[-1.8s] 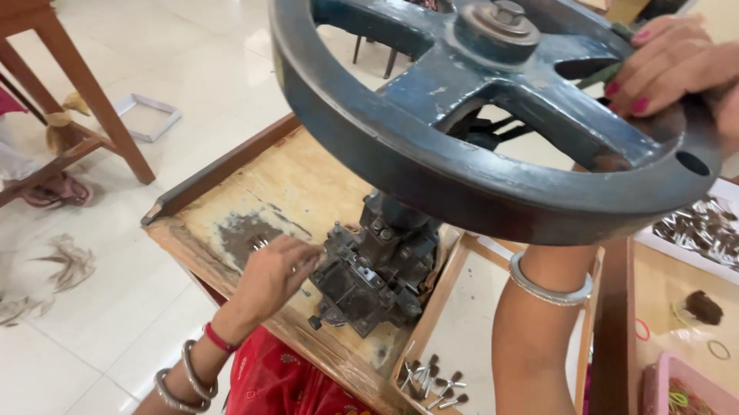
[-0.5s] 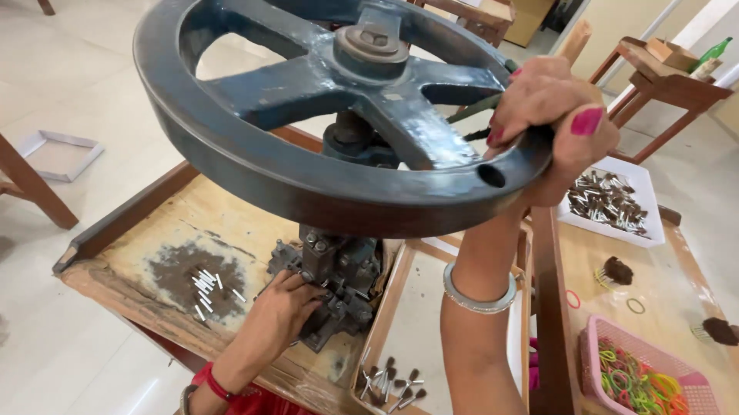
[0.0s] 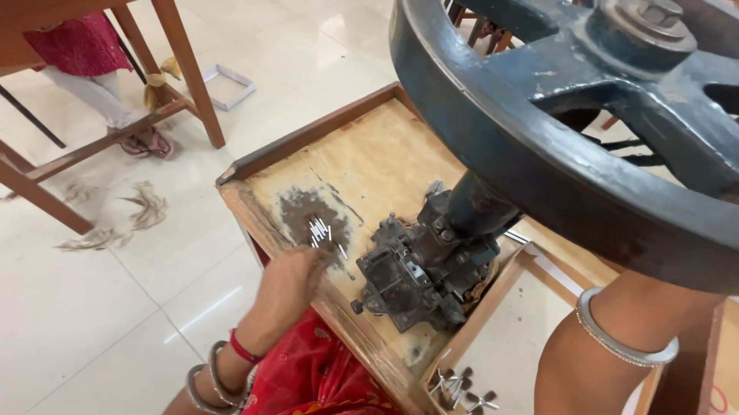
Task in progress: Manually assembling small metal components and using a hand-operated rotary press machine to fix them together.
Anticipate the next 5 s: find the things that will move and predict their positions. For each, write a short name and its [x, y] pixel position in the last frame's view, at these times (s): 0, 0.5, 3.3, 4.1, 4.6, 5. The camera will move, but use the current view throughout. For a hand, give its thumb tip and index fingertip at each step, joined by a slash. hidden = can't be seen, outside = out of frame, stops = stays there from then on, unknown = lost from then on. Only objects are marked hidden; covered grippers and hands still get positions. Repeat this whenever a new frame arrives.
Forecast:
blue cast-iron press flywheel: [620, 63] [627, 65] hidden hidden [583, 56] [609, 66]
small brush tip with metal ferrule: hidden hidden hidden [368, 248] [402, 254] [406, 265]
left hand: [328, 268]/[332, 261] [307, 238]/[303, 238] [317, 235]/[321, 225] [362, 270]/[369, 256] [402, 266]/[399, 264] [400, 271]/[411, 270]

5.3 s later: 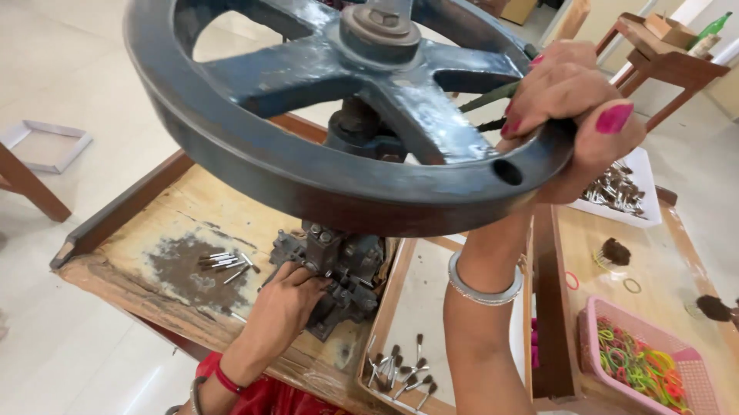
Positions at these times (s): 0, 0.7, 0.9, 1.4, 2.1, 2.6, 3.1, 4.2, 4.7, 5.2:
blue cast-iron press flywheel: [372, 60] [405, 64] [412, 65] [401, 58] [393, 71] hidden hidden [370, 64] [409, 49] [402, 53]
small brush tip with metal ferrule: hidden hidden [256, 245] [308, 275] [306, 276] [355, 347] hidden hidden hidden hidden
small brush tip with metal ferrule: hidden hidden hidden [228, 277] [228, 277] [228, 277] [241, 271] [310, 278] hidden hidden
small brush tip with metal ferrule: hidden hidden hidden hidden hidden hidden hidden hidden [217, 320] [241, 305]
left hand: [319, 294]/[324, 282] [237, 262]/[240, 260] [252, 257]/[244, 254] [307, 284]/[303, 275] [306, 289]/[308, 286] [328, 335]/[337, 317] [240, 288]/[233, 281] [308, 286]/[308, 286] [352, 358]/[363, 341] [233, 318]/[241, 303]

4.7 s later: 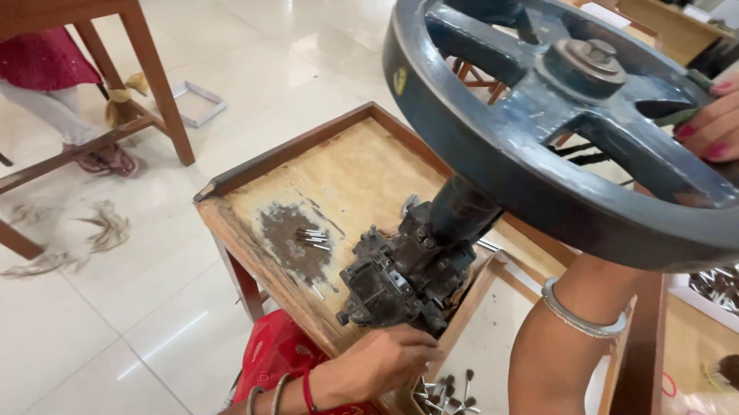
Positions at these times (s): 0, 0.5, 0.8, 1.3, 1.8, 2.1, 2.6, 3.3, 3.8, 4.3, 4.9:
blue cast-iron press flywheel: [577, 92] [577, 95] [562, 91] [559, 84] [574, 94] [561, 90] [568, 97] [578, 100] [572, 102] [560, 88] [555, 86]
small brush tip with metal ferrule: [316, 289] [333, 284] [372, 279] [400, 272] [396, 273] hidden hidden hidden hidden hidden hidden
small brush tip with metal ferrule: hidden hidden hidden hidden hidden hidden hidden hidden hidden [330, 249] [391, 278]
left hand: [423, 371]/[438, 358] [320, 293]/[330, 282] [363, 284]/[377, 274] [394, 280]/[391, 274] [386, 277]/[392, 278] [396, 292]/[397, 281] [409, 336]/[424, 326] [285, 259]/[304, 257] [283, 249]/[280, 249] [331, 253]/[332, 241] [389, 283]/[385, 274]
right hand: [679, 163]/[675, 144] outside/[731, 115] outside/[718, 142] outside/[723, 135] outside/[696, 204] outside/[733, 188] [719, 155]/[718, 149] [697, 182]/[691, 173] [694, 156]/[685, 148] outside/[727, 141] outside

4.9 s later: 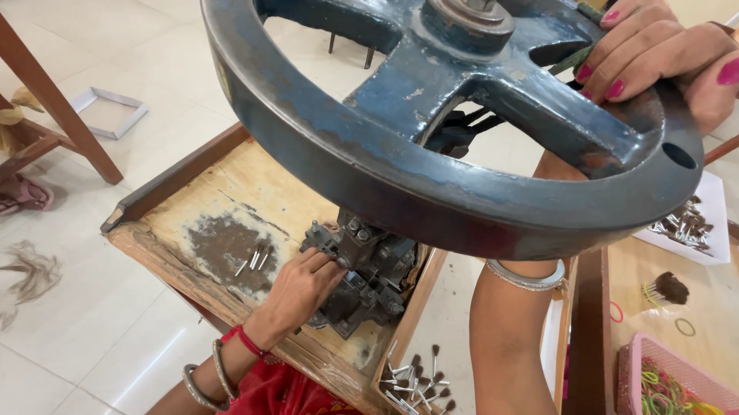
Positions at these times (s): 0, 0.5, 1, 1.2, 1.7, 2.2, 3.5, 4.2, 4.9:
blue cast-iron press flywheel: [460, 48] [469, 49] [459, 45] [479, 48] [470, 52] [468, 56] [503, 46] [467, 43] [468, 39]
small brush tip with metal ferrule: [244, 265] [244, 265] [244, 265] [244, 265] [254, 257] [337, 265] hidden hidden hidden
small brush tip with metal ferrule: hidden hidden hidden hidden hidden hidden hidden [329, 263] [346, 264]
left hand: [341, 277]/[336, 269] [336, 272]/[341, 272] [350, 299]/[361, 285] [351, 334]/[368, 317] [261, 257]/[255, 255] [338, 275]/[335, 265] [281, 269]/[287, 260] [316, 279]/[323, 265] [339, 271]/[339, 273]
right hand: outside/[649, 78] [656, 152]/[632, 140] outside/[629, 102] [639, 84]/[605, 84] [577, 120]/[605, 97] [622, 118]/[628, 99] [563, 188]/[541, 181] [695, 49]/[617, 80] [629, 104]/[612, 98]

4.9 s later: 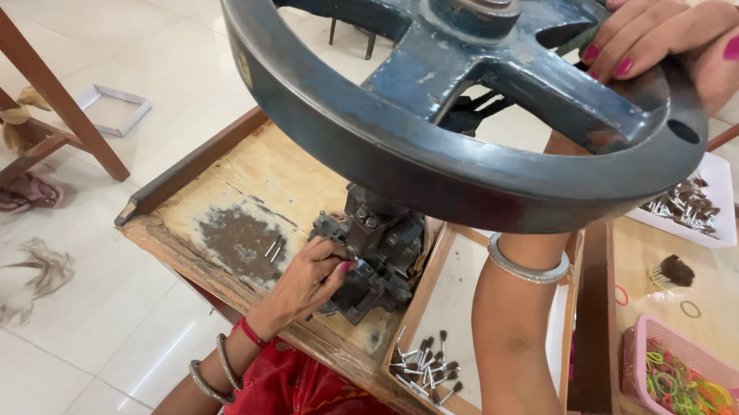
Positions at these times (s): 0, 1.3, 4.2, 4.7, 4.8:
blue cast-iron press flywheel: [468, 35] hidden hidden [457, 55] [470, 52]
small brush tip with metal ferrule: [271, 247] hidden [345, 259] hidden hidden
left hand: [342, 268]/[343, 270] [262, 256]/[260, 260] [344, 269]/[340, 269] [353, 278]/[345, 277] [348, 282]/[347, 271]

